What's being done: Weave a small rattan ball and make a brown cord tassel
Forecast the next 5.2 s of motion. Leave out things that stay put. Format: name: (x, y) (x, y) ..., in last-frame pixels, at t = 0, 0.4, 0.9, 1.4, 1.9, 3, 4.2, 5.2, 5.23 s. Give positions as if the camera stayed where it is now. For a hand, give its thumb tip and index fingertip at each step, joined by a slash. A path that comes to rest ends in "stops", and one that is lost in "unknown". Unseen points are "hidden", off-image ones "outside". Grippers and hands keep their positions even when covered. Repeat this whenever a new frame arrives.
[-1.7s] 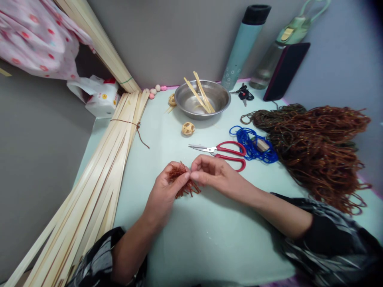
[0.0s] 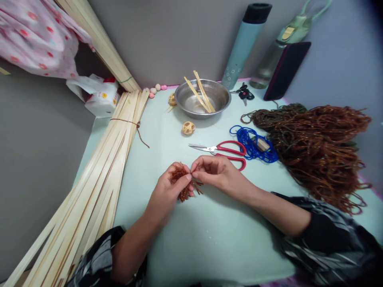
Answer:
right hand: (190, 175)/(192, 177) (189, 178)/(192, 178) (194, 162)/(194, 169) (198, 166)/(193, 173) (197, 163)/(192, 160) (202, 171)/(188, 174) (192, 171)/(200, 172) (192, 176)/(195, 166) (192, 175)/(193, 165)

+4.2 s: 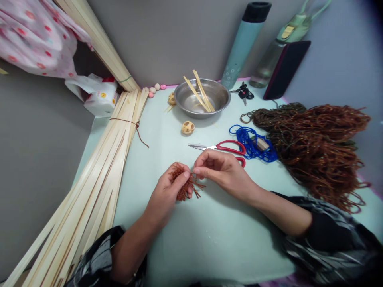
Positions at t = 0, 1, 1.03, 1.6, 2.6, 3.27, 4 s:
right hand: (191, 170)/(200, 172) (191, 176)/(194, 166) (191, 175)/(192, 165) (192, 168)/(196, 174) (190, 174)/(198, 174) (191, 168)/(205, 182) (190, 176)/(195, 171)

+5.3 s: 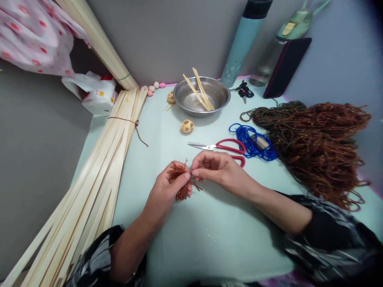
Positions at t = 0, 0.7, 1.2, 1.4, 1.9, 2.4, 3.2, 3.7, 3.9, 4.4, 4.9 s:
brown cord tassel: (181, 181) (182, 181) (181, 182) (179, 181) (179, 179) (177, 178) (172, 175) (174, 176) (175, 176) (175, 176) (183, 181)
left hand: (192, 171)/(188, 175) (193, 172)/(189, 175) (190, 170)/(186, 174) (190, 170)/(185, 174) (192, 171)/(186, 176) (191, 171)/(184, 176) (185, 167)/(179, 171) (189, 170)/(183, 175) (187, 168)/(181, 173) (186, 169)/(180, 173) (197, 176)/(190, 178)
right hand: (190, 174)/(194, 172) (190, 179)/(194, 168) (190, 181)/(194, 170) (191, 173)/(193, 170) (190, 167)/(184, 170) (190, 163)/(185, 166) (192, 166)/(192, 162) (191, 166)/(188, 163) (197, 170)/(187, 172) (202, 164)/(193, 165) (190, 172)/(192, 178)

